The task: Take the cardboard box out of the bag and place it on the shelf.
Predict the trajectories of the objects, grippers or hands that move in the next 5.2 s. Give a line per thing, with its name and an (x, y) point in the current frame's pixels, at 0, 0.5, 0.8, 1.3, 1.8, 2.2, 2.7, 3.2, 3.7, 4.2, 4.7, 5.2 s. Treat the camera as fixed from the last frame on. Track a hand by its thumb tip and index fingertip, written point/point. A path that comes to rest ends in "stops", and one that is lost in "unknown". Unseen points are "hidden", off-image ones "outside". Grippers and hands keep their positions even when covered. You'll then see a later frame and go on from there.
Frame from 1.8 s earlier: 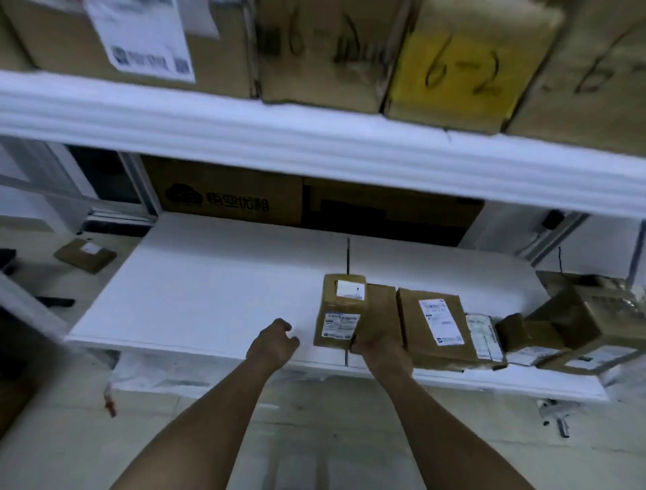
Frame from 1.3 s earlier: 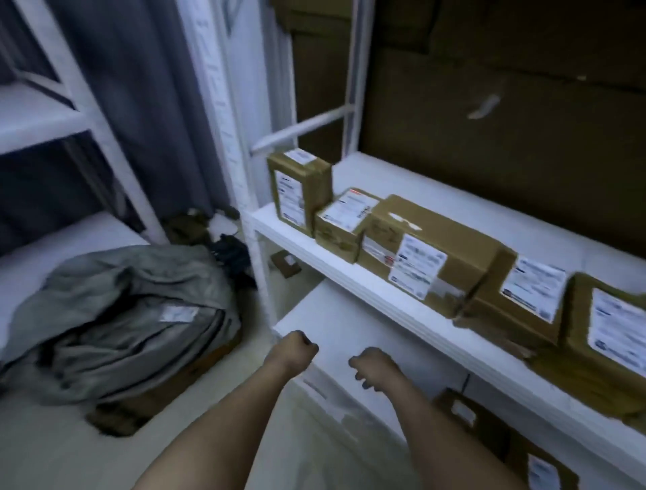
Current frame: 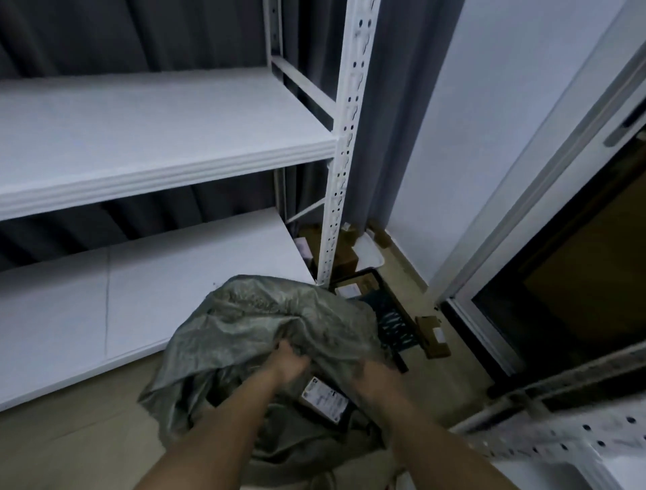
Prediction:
small narrow cardboard box with white label: (325, 400) (323, 396) (318, 403) (315, 365) (337, 262) (369, 267) (455, 470) outside outside outside outside outside
left hand: (314, 351)/(303, 340) (313, 373)/(306, 369) (309, 394)/(305, 392) (307, 340)/(301, 351) (340, 258)/(335, 269) (352, 229)/(355, 261) (461, 438)/(445, 483) outside outside outside outside outside
right hand: (349, 369)/(357, 374) (334, 387)/(336, 371) (326, 410)/(330, 375) (321, 376)/(328, 335) (359, 259)/(364, 265) (384, 248)/(370, 264) (485, 458)/outside outside outside outside outside outside

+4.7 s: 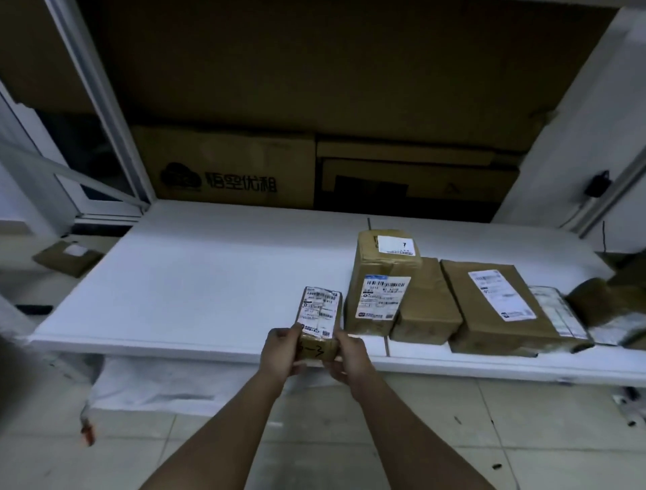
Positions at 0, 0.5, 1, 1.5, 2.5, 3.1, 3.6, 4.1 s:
small narrow cardboard box with white label: (318, 321) (317, 314) (319, 304) (323, 302) hidden hidden hidden hidden
left hand: (301, 323)/(300, 333) (299, 344)/(303, 334) (307, 332)/(295, 315) (301, 340)/(291, 318) unknown
right hand: (334, 327)/(324, 338) (328, 339)/(333, 335) (337, 340)/(343, 335) (344, 347)/(347, 341) unknown

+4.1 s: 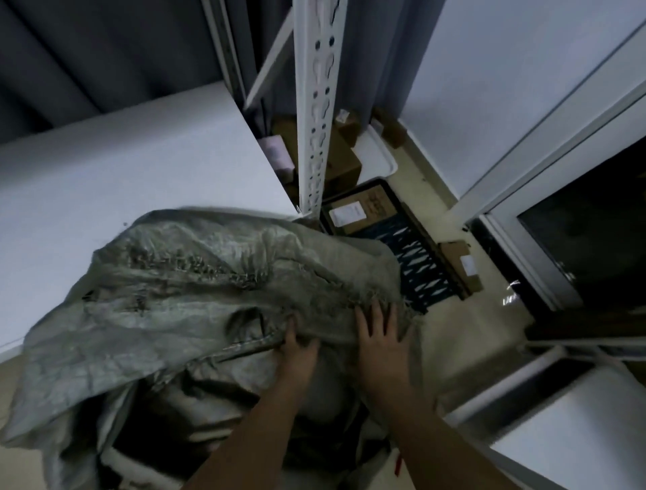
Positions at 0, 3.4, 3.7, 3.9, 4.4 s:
large gray-green woven bag: (222, 338) (271, 293) (253, 305) (251, 307) (253, 311)
right hand: (342, 352)/(359, 302) (373, 246)/(398, 219) (369, 251)/(390, 242) (383, 254)/(403, 247) (392, 252)/(388, 259)

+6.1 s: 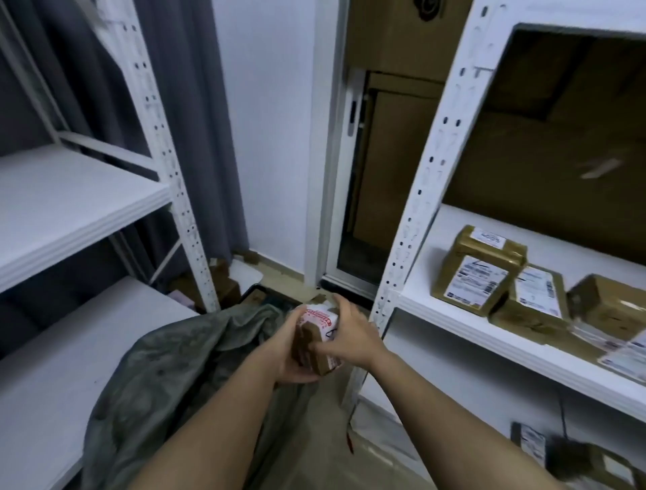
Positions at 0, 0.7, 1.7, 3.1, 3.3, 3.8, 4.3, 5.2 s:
small cardboard box with red-and-white tape: (319, 334) (573, 422) (538, 484) (499, 445) (502, 444) (504, 441) (504, 441) hidden
left hand: (311, 306)/(322, 337) (559, 397)/(578, 427) (538, 480)/outside (494, 459)/(482, 445) (497, 458)/(481, 442) (491, 455)/(474, 441) (470, 453)/(472, 458) (221, 401)/(196, 403)
right hand: (309, 342)/(332, 291) (609, 419)/(593, 435) outside (510, 486)/(508, 468) (512, 482)/(513, 474) (514, 488)/(513, 483) (506, 472)/(503, 477) (285, 380)/(286, 393)

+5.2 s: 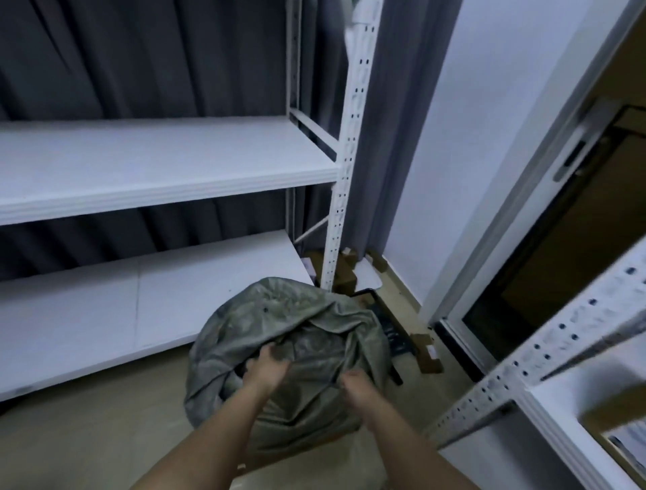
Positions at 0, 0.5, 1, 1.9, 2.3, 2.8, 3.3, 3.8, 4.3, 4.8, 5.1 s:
tan cardboard box marked 6-1: hidden hidden hidden (268, 302) (264, 306) (266, 305) (277, 333) (281, 330) (297, 264) (280, 242) (286, 223)
left hand: (285, 357)/(268, 345) (273, 324)/(268, 305) (276, 343)/(287, 326) (249, 295)/(250, 283) (238, 296)/(244, 287) (257, 309)/(242, 295) (261, 342)/(242, 348) (250, 326)/(238, 342) (271, 256)/(265, 258) (267, 258)/(270, 224) (254, 220)/(245, 203)
right hand: (341, 380)/(335, 391) (299, 316)/(309, 323) (290, 300)/(281, 312) (290, 318)/(299, 327) (278, 314)/(283, 328) (289, 310)/(283, 321) (303, 338)/(313, 357) (315, 321)/(311, 338) (340, 277)/(339, 282) (357, 279)/(341, 286) (343, 269)/(356, 257)

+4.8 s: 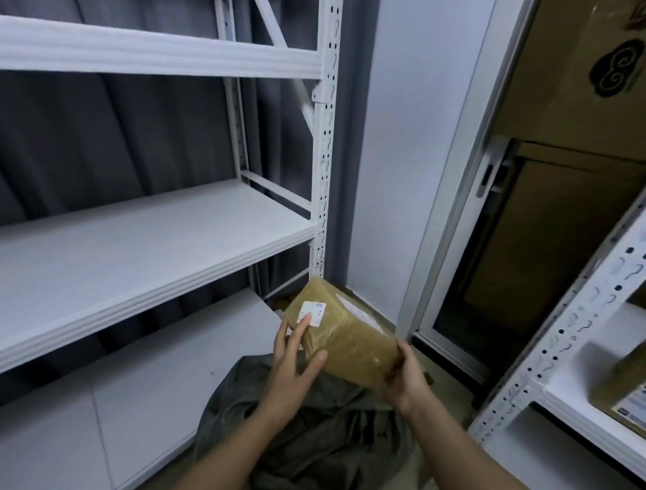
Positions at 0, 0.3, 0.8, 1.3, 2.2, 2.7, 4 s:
tan cardboard box marked 6-1: (341, 333) (339, 312) (324, 292) (309, 301) (468, 304) outside outside
left hand: (327, 351)/(312, 313) (304, 316)/(269, 294) (296, 337)/(281, 297) (262, 306)/(270, 318) (377, 268)/(379, 272) outside/(613, 218) outside
right hand: (392, 337)/(376, 347) (379, 333)/(383, 316) (386, 287)/(377, 291) (341, 291)/(342, 277) (547, 297)/(514, 293) outside outside

